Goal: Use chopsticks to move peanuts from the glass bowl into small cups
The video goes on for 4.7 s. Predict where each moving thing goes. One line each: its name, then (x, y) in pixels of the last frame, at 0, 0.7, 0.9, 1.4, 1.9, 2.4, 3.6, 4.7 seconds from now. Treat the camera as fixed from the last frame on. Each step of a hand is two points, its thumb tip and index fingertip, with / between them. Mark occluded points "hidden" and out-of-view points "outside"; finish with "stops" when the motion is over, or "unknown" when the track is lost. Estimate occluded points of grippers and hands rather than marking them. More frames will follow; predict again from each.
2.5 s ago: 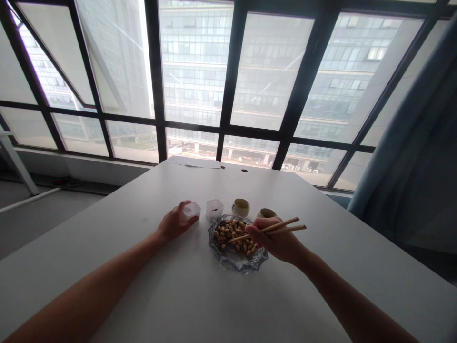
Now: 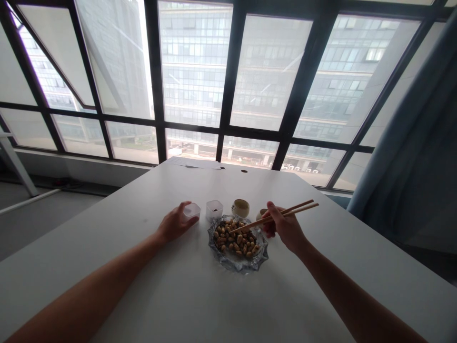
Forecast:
pair of wooden chopsticks: (274, 217) (281, 219) (284, 219) (289, 221) (289, 221) (288, 221) (290, 215) (285, 214)
left hand: (197, 217)/(192, 204) (197, 217)/(191, 203) (196, 219)/(191, 202) (195, 220)/(194, 203) (199, 221)/(194, 204) (198, 220)/(193, 205) (217, 215)/(221, 193) (205, 209)/(200, 200)

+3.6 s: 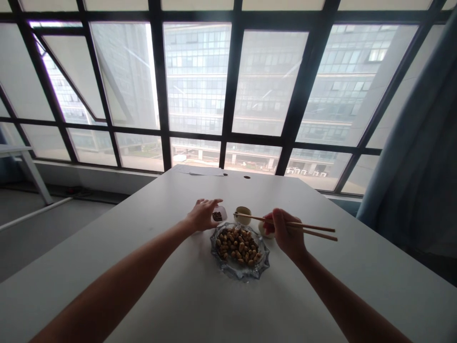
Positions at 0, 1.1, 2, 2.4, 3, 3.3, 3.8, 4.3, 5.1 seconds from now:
pair of wooden chopsticks: (286, 224) (282, 222) (288, 235) (294, 255) (263, 270) (263, 273) (261, 270) (272, 270) (272, 271)
peanut: hidden hidden hidden hidden hidden hidden (232, 243) (239, 236) (238, 238)
left hand: (219, 223)/(222, 201) (207, 218)/(202, 208) (200, 227)/(193, 211) (200, 227)/(193, 210) (200, 227)/(195, 210) (200, 228)/(195, 211) (200, 228)/(194, 211) (200, 229)/(195, 211) (199, 226)/(193, 207)
right hand: (272, 209)/(264, 221) (269, 211)/(268, 226) (273, 223)/(271, 235) (287, 238)/(278, 247) (282, 301)/(265, 277) (280, 310)/(262, 282) (271, 296)/(259, 275) (275, 282)/(263, 267) (275, 284)/(262, 269)

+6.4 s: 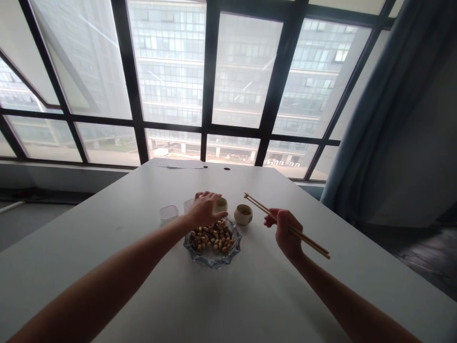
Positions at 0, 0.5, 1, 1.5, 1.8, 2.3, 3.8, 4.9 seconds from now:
pair of wooden chopsticks: (286, 225) (302, 222) (304, 223) (299, 217) (262, 224) (255, 212) (250, 213) (262, 210)
peanut: (246, 194) (258, 201) (258, 207) hidden hidden hidden hidden hidden
left hand: (226, 212)/(222, 196) (249, 224)/(243, 209) (250, 228)/(248, 207) (244, 218)/(242, 202) (197, 203)/(194, 198) (173, 211)/(169, 205) (175, 214)/(171, 206) (175, 215)/(171, 206)
right hand: (280, 212)/(269, 213) (296, 207)/(284, 213) (295, 207)/(283, 216) (293, 202)/(280, 214) (247, 214)/(250, 232) (238, 204)/(241, 221) (236, 205)/(240, 221) (249, 197)/(245, 210)

